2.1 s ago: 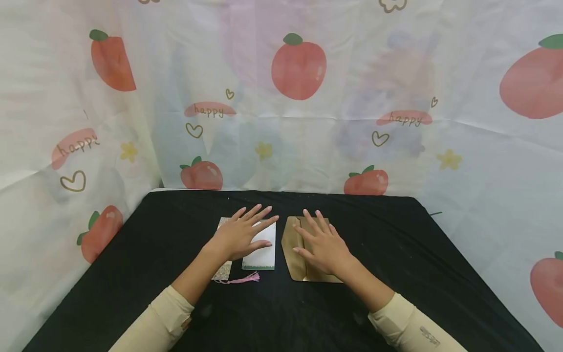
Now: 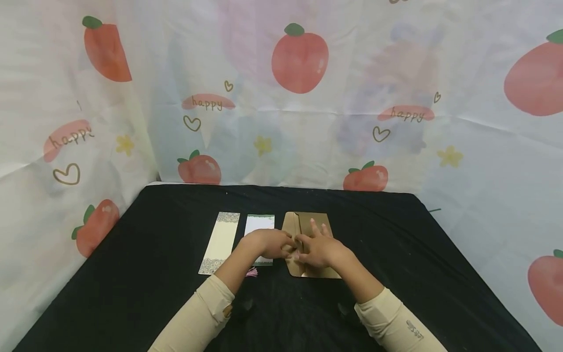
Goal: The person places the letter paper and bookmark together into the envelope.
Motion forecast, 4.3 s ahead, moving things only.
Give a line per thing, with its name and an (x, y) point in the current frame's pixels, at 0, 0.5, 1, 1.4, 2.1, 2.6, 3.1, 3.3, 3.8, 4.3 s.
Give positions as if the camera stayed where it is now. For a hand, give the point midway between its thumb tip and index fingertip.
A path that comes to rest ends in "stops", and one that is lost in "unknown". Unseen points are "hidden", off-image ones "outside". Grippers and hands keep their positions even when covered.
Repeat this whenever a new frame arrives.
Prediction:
left hand: (304, 253) (301, 252) (301, 252) (300, 252) (300, 251) (299, 250) (298, 244) (293, 239) (285, 234) (269, 227)

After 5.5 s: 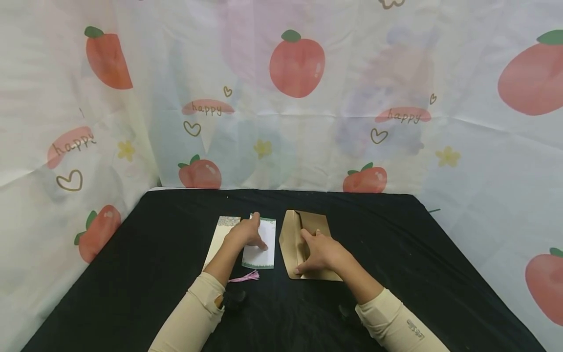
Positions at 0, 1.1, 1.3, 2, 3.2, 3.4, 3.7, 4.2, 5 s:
folded white letter paper with green trim: (259, 242) (261, 233) (262, 229) (275, 230) (284, 234) (286, 235) (288, 235) (291, 236) (293, 237)
left hand: (272, 235) (272, 225) (272, 221) (284, 222) (292, 228) (293, 229) (295, 229) (298, 231) (301, 233)

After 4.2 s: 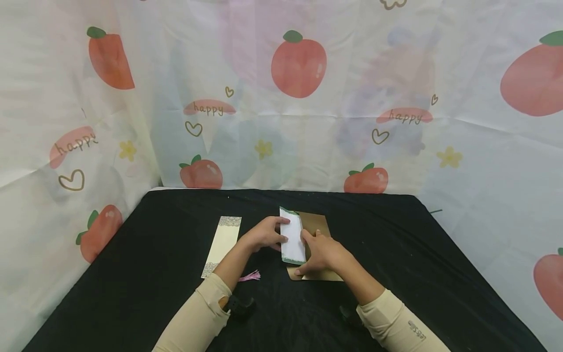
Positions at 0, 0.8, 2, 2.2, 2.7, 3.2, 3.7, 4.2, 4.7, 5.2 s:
folded white letter paper with green trim: (292, 237) (294, 237) (298, 240) (298, 240) (299, 241) stops
left hand: (299, 232) (302, 233) (306, 237) (307, 236) (309, 237) (310, 239) (312, 239) (314, 240) (313, 239) (308, 235)

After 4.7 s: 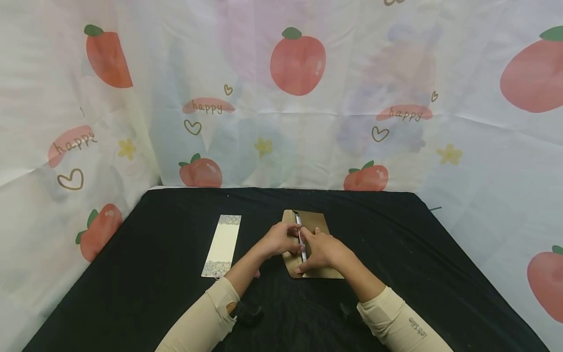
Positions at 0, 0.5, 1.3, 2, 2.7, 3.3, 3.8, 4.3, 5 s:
left hand: (313, 237) (308, 233) (293, 233) (276, 226) (251, 220) (239, 224) (242, 231) stops

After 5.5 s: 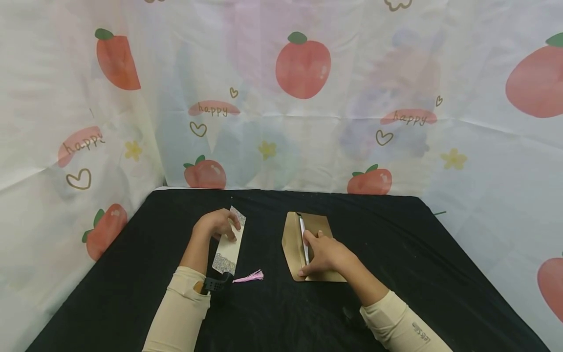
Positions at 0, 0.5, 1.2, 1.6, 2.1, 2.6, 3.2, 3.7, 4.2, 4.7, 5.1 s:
cream bookmark with pink tassel: (230, 241) (230, 241) (235, 237) (241, 226) (248, 225) (253, 226) (264, 227) (270, 228) (278, 234) (280, 237) (281, 238)
left hand: (247, 235) (246, 235) (250, 229) (254, 218) (263, 217) (267, 217) (276, 217) (282, 218) (289, 223) (291, 227) (292, 228)

